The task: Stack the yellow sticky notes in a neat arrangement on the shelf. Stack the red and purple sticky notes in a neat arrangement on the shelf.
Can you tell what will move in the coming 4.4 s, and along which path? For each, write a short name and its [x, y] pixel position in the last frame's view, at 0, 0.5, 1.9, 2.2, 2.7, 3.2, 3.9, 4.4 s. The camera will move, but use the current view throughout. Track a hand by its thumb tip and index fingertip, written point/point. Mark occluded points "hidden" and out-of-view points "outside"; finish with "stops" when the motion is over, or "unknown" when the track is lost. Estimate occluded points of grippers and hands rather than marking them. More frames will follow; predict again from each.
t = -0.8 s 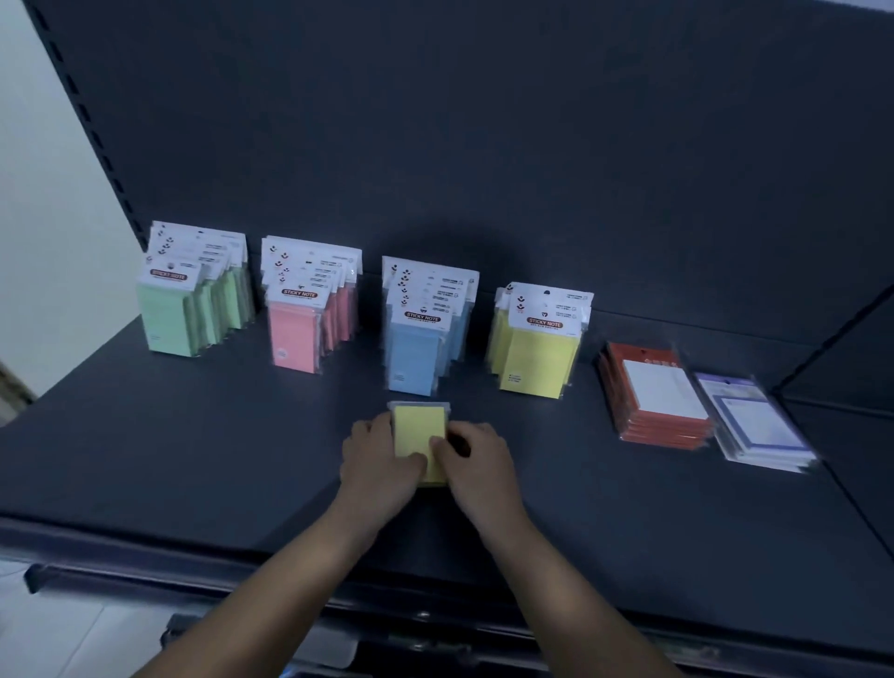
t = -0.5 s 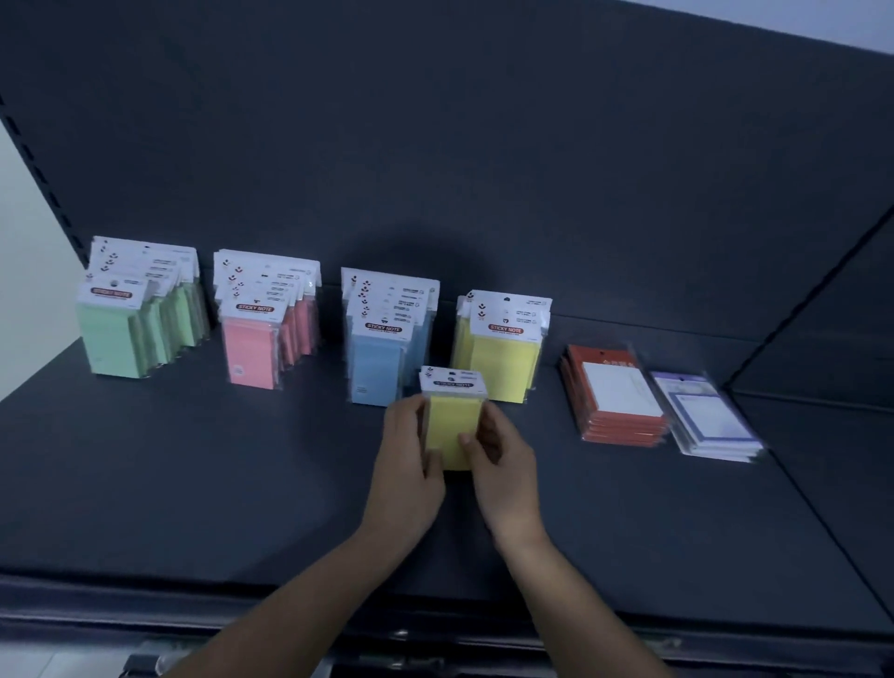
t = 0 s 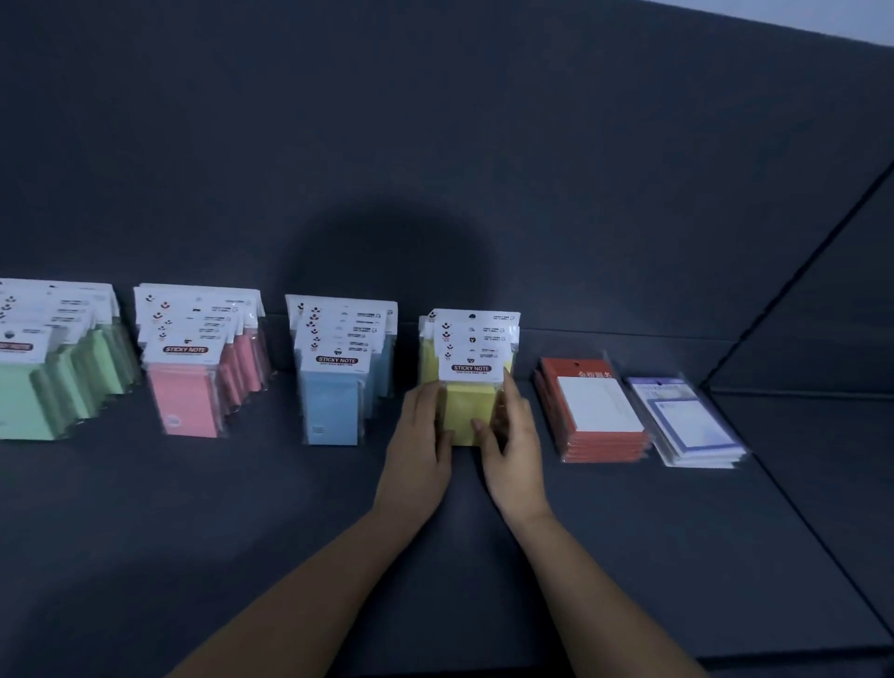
stack of red sticky note packs: [591, 408] [591, 408] [593, 406] [596, 412] [613, 444] [636, 456] [617, 444] [614, 436]
left hand: [447, 429]/[447, 381] [454, 423]/[448, 381] [596, 409]/[566, 410] [601, 439]/[589, 423] [609, 489]/[588, 410] [638, 496]/[591, 394] [611, 482]/[589, 408] [604, 478]/[588, 405]
right hand: [477, 422]/[498, 367] [481, 420]/[499, 378] [621, 417]/[608, 402] [623, 430]/[618, 410] [620, 476]/[630, 424] [625, 471]/[653, 400] [610, 486]/[620, 429] [604, 480]/[614, 429]

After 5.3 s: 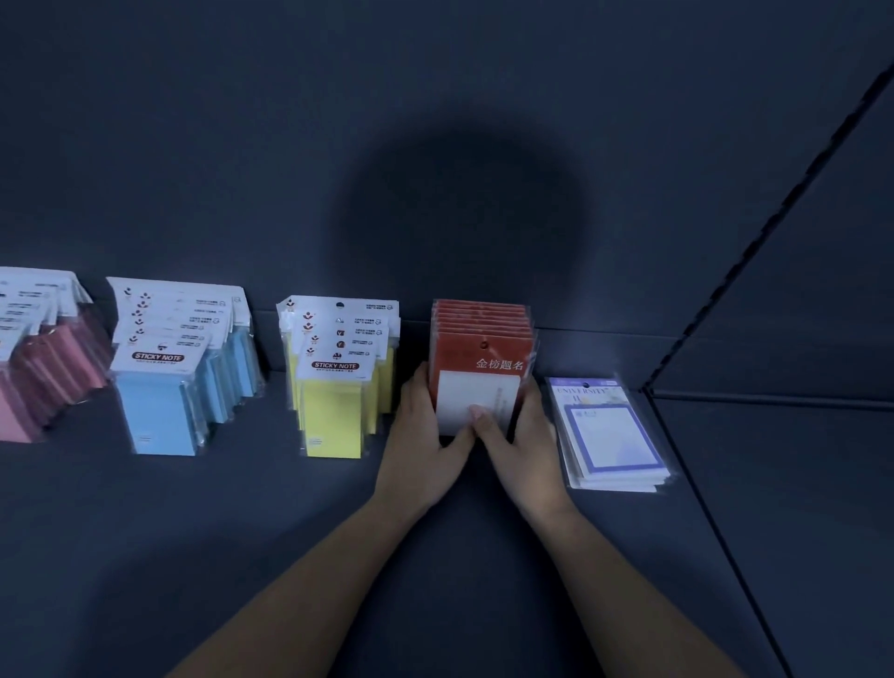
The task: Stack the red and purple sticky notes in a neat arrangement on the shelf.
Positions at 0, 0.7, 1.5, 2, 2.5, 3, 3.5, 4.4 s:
stack of purple sticky note packs: [608, 433] [608, 433] [608, 433] [608, 433] [613, 433] [620, 427] [628, 459] [608, 399]
left hand: [482, 412]/[440, 358] [336, 451]/[297, 397] [315, 467]/[296, 405] [545, 464]/[541, 437] [609, 439]/[563, 427] [603, 468]/[599, 411] [603, 485]/[604, 432] [588, 438]/[574, 382]
right hand: [473, 408]/[501, 369] [388, 461]/[375, 415] [342, 466]/[367, 403] [587, 468]/[564, 449] [636, 461]/[644, 419] [638, 447]/[649, 421] [633, 479]/[655, 433] [614, 430]/[634, 391]

